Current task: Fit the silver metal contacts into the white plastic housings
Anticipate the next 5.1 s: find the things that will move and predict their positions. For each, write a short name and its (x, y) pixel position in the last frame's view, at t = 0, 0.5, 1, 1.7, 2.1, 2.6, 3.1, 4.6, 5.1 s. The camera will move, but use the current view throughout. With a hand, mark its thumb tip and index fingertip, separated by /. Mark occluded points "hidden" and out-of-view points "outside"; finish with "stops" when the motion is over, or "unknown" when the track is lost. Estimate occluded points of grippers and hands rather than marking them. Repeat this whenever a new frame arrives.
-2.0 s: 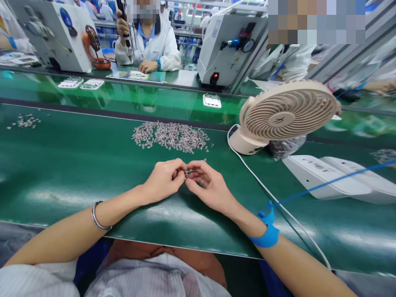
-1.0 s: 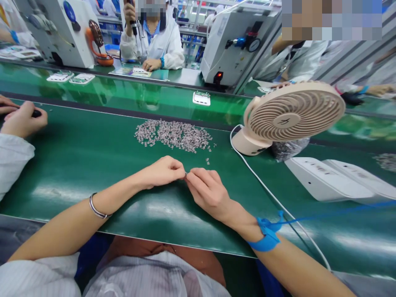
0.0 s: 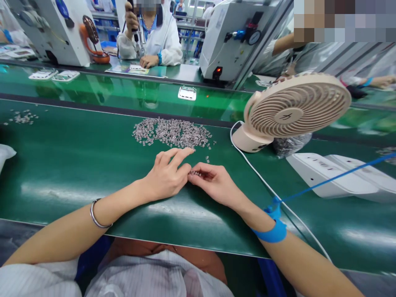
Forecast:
small cluster of silver metal contacts: (195, 173) (189, 176) (192, 172) (183, 161) (185, 162) (191, 168) (191, 169) (175, 155) (183, 167)
left hand: (186, 171)/(186, 172) (183, 167)/(178, 177) (187, 173)/(187, 172) (179, 163)/(179, 172) (187, 165)/(182, 172) (191, 170)/(191, 169) (190, 171)/(192, 171) (177, 159)/(175, 168) (180, 165)/(184, 172)
right hand: (186, 175)/(189, 180) (195, 172)/(187, 167) (191, 164)/(190, 179) (205, 166)/(200, 168) (204, 159)/(201, 161) (192, 169)/(193, 169) (194, 169)/(192, 167) (210, 156)/(208, 158) (205, 156)/(202, 158)

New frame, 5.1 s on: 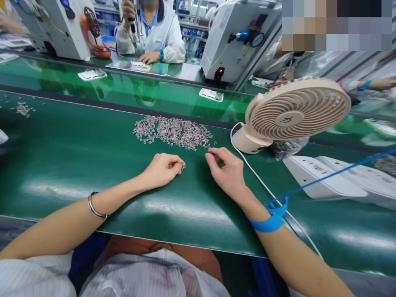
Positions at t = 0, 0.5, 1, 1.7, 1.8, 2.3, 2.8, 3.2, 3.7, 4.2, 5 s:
white plastic housing: (322, 177) (322, 177) (322, 177) (322, 177) (322, 177) (322, 177) (309, 182) (219, 217) (191, 198) (201, 188) (179, 170)
silver metal contact: hidden hidden hidden hidden hidden hidden hidden hidden hidden (234, 148) (198, 167)
left hand: (181, 164)/(185, 171) (187, 171)/(188, 176) (173, 157)/(179, 146) (208, 160)/(202, 139) (207, 159)/(201, 139) (179, 147)/(175, 129) (197, 178)/(200, 158) (189, 159)/(181, 141) (193, 175)/(191, 156) (194, 192)/(197, 162) (197, 196)/(194, 177)
right hand: (206, 156)/(203, 157) (186, 170)/(189, 179) (213, 152)/(213, 158) (292, 161)/(309, 164) (291, 169)/(309, 171) (305, 189)/(322, 180) (301, 181)/(309, 173) (247, 219)/(239, 199) (215, 158)/(220, 157) (232, 148)/(233, 150) (203, 168)/(200, 172)

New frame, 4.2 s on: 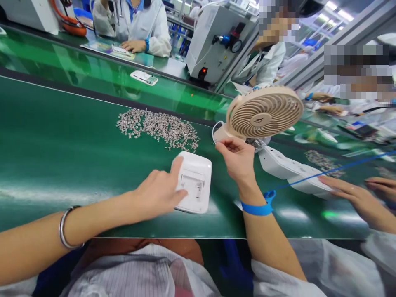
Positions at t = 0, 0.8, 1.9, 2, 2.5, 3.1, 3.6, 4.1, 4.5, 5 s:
white plastic housing: (192, 182) (169, 165) (169, 164) (169, 164) (168, 163) (161, 167) (75, 150) (75, 138) stops
white plastic housing: (280, 164) (280, 164) (280, 164) (280, 164) (280, 164) (280, 164) (274, 159) (230, 168) (179, 178) (160, 178)
silver metal contact: (216, 144) (184, 163) (185, 164) (185, 165) (184, 165) hidden hidden hidden hidden hidden
left hand: (181, 187)/(184, 158) (184, 191)/(181, 172) (186, 191)/(185, 174) (186, 190)/(185, 174) (187, 189)/(186, 174) (179, 187)/(179, 171) (123, 141)/(120, 147) (166, 162)/(168, 142) (183, 195)/(183, 179) (185, 187)/(179, 173)
right hand: (215, 144)/(215, 146) (189, 163)/(186, 167) (192, 169)/(184, 167) (192, 170)/(183, 168) (192, 172)/(183, 169) (205, 152)/(206, 151) (259, 154)/(280, 156) unknown

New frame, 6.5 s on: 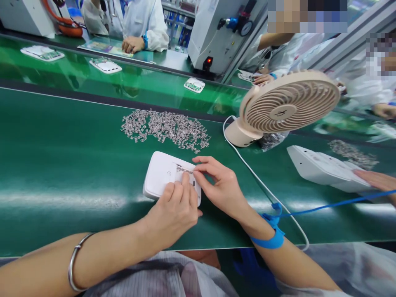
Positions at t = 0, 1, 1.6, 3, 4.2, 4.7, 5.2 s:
white plastic housing: (171, 179) (172, 178) (70, 169) (56, 159) (56, 159) hidden hidden
white plastic housing: (325, 171) (325, 171) (286, 167) (199, 189) (168, 157) (170, 172) (168, 173)
silver metal contact: hidden hidden hidden (193, 152) (212, 151) (186, 163) (186, 165)
left hand: (197, 204)/(192, 182) (197, 203)/(194, 182) (119, 138)/(107, 147) (186, 212)/(187, 176) (175, 196)/(179, 176) (193, 199)/(191, 182) (194, 197)/(190, 177)
right hand: (197, 172)/(192, 176) (194, 173)/(195, 173) (274, 148)/(293, 151) (194, 154)/(194, 155) (213, 152)/(213, 155) (193, 162)/(187, 167) (190, 164)/(188, 170)

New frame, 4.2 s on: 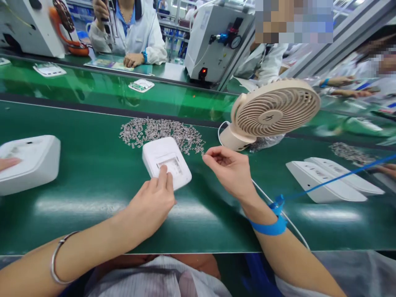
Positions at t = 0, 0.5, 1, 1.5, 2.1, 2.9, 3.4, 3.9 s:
white plastic housing: (166, 163) (166, 177) (164, 178) (164, 177) (163, 175) (99, 173) (110, 168) (121, 176)
silver metal contact: (203, 155) (180, 167) (180, 169) (179, 168) (179, 170) hidden hidden hidden
left hand: (169, 200)/(173, 180) (186, 202)/(184, 185) (187, 200)/(183, 181) (187, 198)/(181, 183) (189, 197)/(182, 182) (139, 165)/(129, 157) (137, 177)/(137, 163) (144, 199)/(147, 175)
right hand: (204, 156)/(204, 160) (185, 166)/(181, 171) (184, 168)/(181, 174) (184, 169)/(181, 173) (189, 175)/(179, 175) unknown

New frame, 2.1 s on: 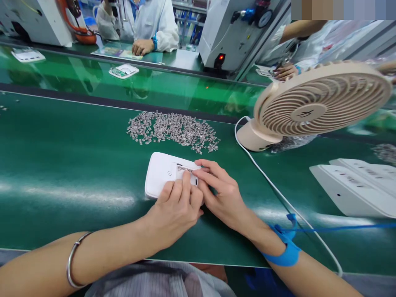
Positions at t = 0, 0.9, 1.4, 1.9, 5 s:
white plastic housing: (173, 177) (106, 170) (120, 164) (130, 175) hidden
left hand: (200, 201)/(193, 185) (146, 164)/(136, 154) (145, 177)/(144, 161) (151, 201)/(155, 174) (186, 189)/(183, 175)

